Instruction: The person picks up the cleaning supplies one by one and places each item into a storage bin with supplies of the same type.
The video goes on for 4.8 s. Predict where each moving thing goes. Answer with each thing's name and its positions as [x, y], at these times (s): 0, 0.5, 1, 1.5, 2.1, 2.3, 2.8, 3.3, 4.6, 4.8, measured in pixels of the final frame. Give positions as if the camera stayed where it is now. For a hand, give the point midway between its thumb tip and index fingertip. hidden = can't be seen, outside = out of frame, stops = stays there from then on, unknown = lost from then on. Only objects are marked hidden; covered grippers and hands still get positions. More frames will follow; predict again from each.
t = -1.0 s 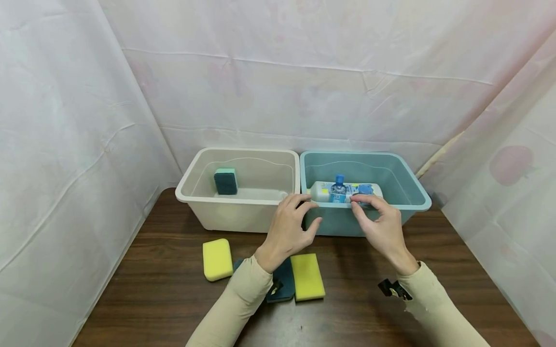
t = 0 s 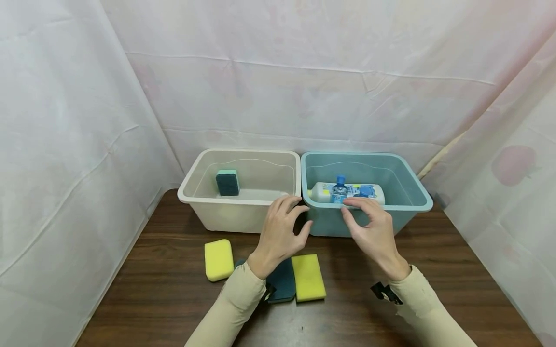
left hand: [308, 217] [303, 220] [298, 224] [293, 230] [280, 233] [275, 235] [268, 239] [262, 242] [226, 251] [222, 252]
right hand: [343, 208] [332, 210] [320, 209] [308, 207] [295, 203] [292, 203] [283, 205] stops

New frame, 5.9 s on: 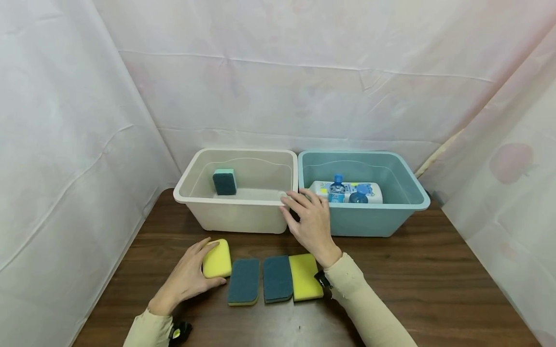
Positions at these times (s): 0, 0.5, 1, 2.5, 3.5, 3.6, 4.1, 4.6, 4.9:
yellow sponge with rounded corners: [217, 258] [217, 258] [215, 256] [212, 247] [211, 241] [209, 238] [210, 234] [212, 230] [215, 226]
left hand: [218, 262] [217, 262] [215, 259] [212, 249] [210, 244] [209, 243] [209, 238] [211, 234] [213, 229]

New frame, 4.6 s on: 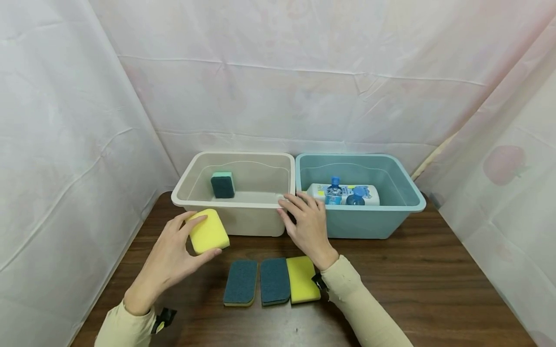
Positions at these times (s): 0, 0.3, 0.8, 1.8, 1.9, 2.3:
yellow sponge with rounded corners: [208, 231] [211, 227] [212, 220] [214, 204] [214, 203] [213, 198]
left hand: [208, 236] [211, 232] [213, 225] [213, 205] [214, 204] [212, 199]

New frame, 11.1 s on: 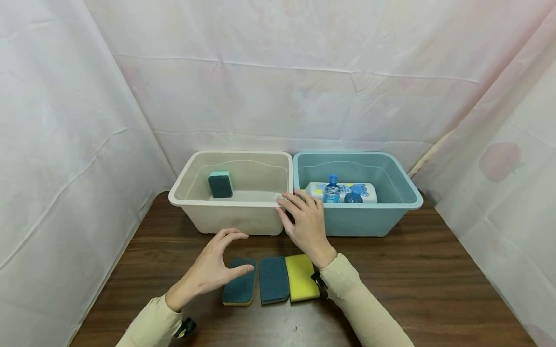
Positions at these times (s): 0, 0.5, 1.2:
left hand: [249, 254] [251, 265] [251, 278]

